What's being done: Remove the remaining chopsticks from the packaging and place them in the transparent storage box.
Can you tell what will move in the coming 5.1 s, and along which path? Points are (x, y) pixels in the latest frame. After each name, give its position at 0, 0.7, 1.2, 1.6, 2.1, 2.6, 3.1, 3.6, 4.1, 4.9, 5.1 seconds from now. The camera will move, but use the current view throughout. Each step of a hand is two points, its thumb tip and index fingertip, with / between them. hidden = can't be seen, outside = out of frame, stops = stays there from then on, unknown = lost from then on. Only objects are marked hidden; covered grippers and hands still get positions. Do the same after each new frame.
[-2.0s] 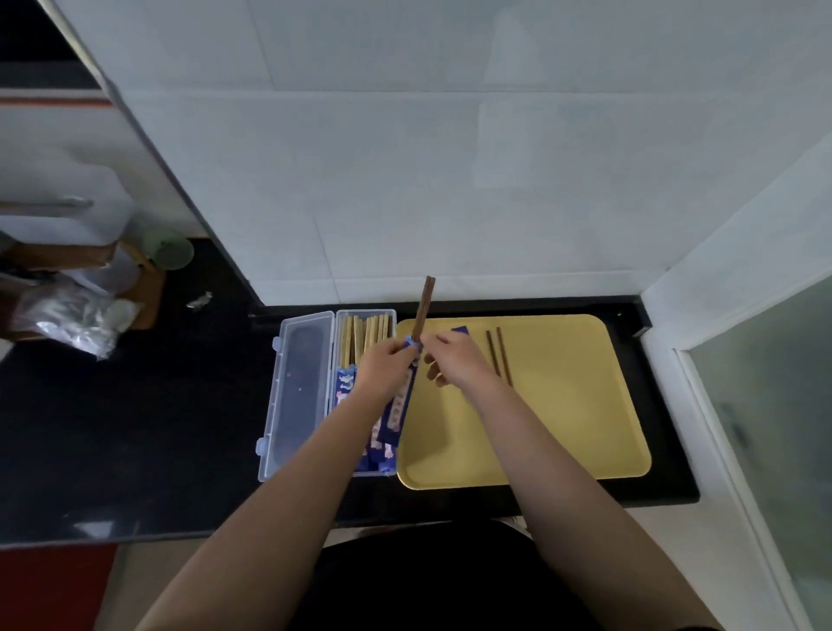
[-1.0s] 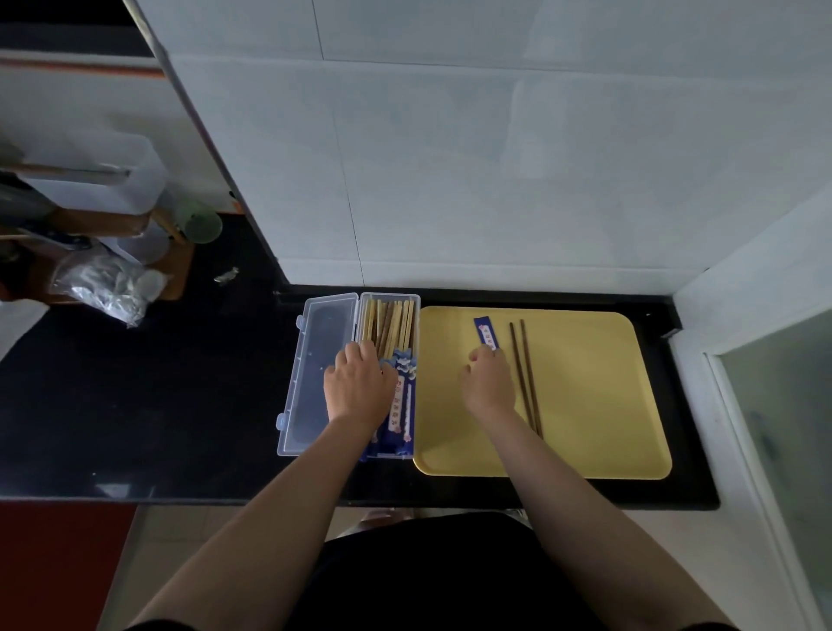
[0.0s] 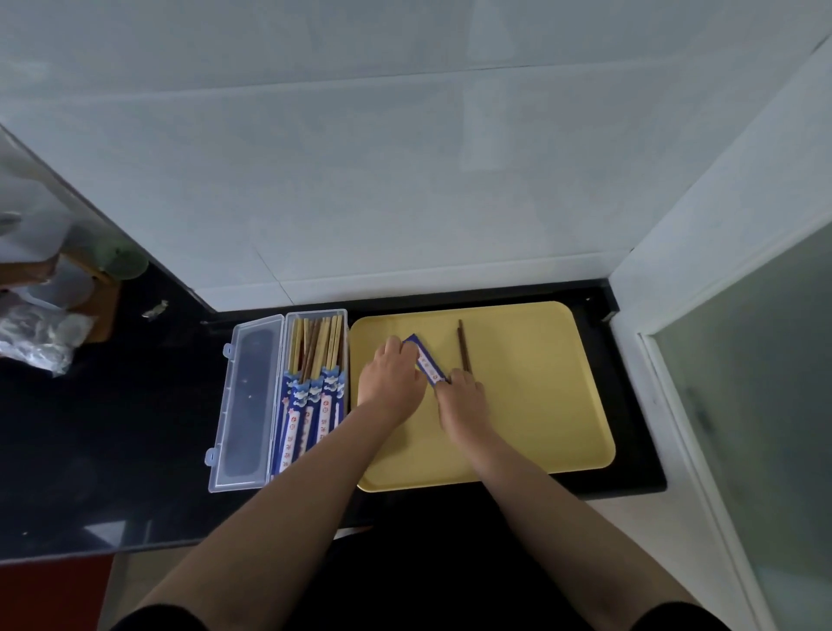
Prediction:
blue paper chopstick sleeve: (429, 367) (447, 361) (424, 389) (428, 394) (424, 392) (438, 399) (410, 434) (403, 436) (402, 434) (414, 420) (410, 420)
brown wooden chopstick: (467, 359) (467, 359) (466, 400) (491, 355) (520, 311) (458, 344) (427, 353) (426, 358) (434, 350) (447, 358) (445, 359)
brown wooden chopstick: (463, 360) (463, 360) (463, 360) (463, 360) (463, 360) (463, 360) (463, 397) (483, 368) (511, 304) stops
left hand: (416, 363)/(416, 349) (446, 371)/(433, 379) (441, 371)/(433, 378) (439, 373)/(437, 371) (432, 374)/(432, 373) (446, 377)/(446, 377) (427, 365)/(434, 369) (419, 374)/(429, 377) (416, 373)/(430, 379) (416, 368)/(433, 385) (419, 372)/(431, 389)
right hand: (449, 397)/(442, 380) (475, 354)/(476, 361) (470, 411)/(479, 413) (490, 360)/(474, 353) (543, 292)/(523, 298) (477, 344)/(466, 342) (476, 417)/(486, 412) (478, 381)/(470, 368) (550, 280)/(527, 289) (544, 280)/(519, 287) (543, 281)/(518, 288)

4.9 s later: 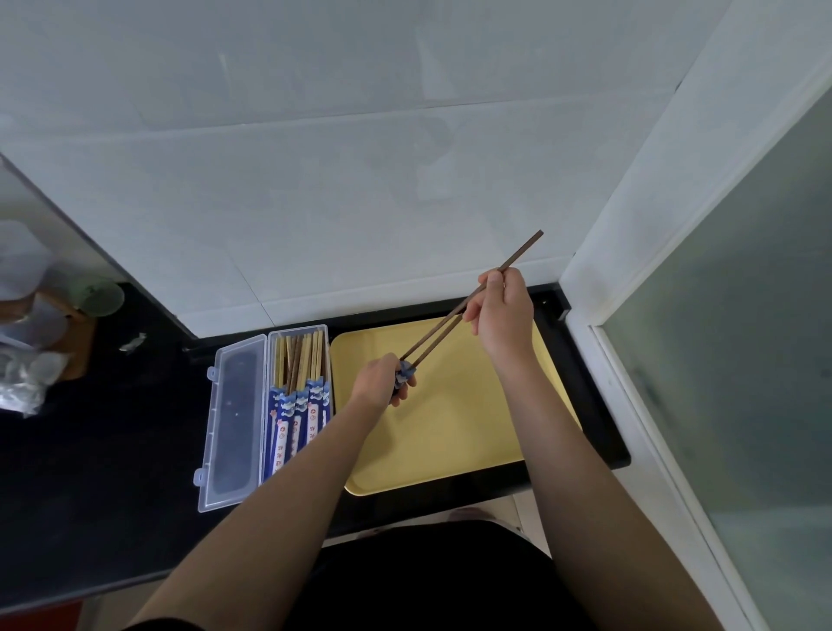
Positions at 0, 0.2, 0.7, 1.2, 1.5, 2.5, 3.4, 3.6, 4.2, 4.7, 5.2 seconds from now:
blue paper chopstick sleeve: (400, 381) (398, 382) (394, 374) (394, 370) (398, 365) (302, 427) hidden hidden hidden hidden hidden
brown wooden chopstick: (424, 354) (422, 355) (418, 350) (417, 341) (416, 339) (297, 373) hidden hidden hidden hidden hidden
brown wooden chopstick: (471, 297) (469, 299) (466, 294) (419, 332) (415, 335) (293, 374) hidden hidden hidden hidden hidden
transparent storage box lid: (235, 422) (235, 422) (235, 422) (235, 422) (235, 422) (235, 422) (235, 422) (235, 422) (239, 415) (299, 405) (303, 403)
left hand: (396, 368)/(413, 382) (399, 372)/(412, 386) (392, 365)/(405, 376) (394, 357)/(407, 372) (400, 357)/(411, 367) (290, 391)/(284, 374) (310, 408)/(296, 376) (317, 405)/(300, 374) (234, 422)/(212, 437) (304, 396)/(309, 398) (305, 407)/(309, 382)
right hand: (499, 273)/(479, 282) (498, 275)/(479, 283) (495, 270)/(477, 279) (437, 292)/(452, 279) (447, 285)/(442, 271) (325, 393)/(328, 381) (316, 444)/(316, 388) (323, 427)/(325, 386) (319, 420)/(334, 392) (329, 381)/(328, 404) (322, 426)/(342, 391)

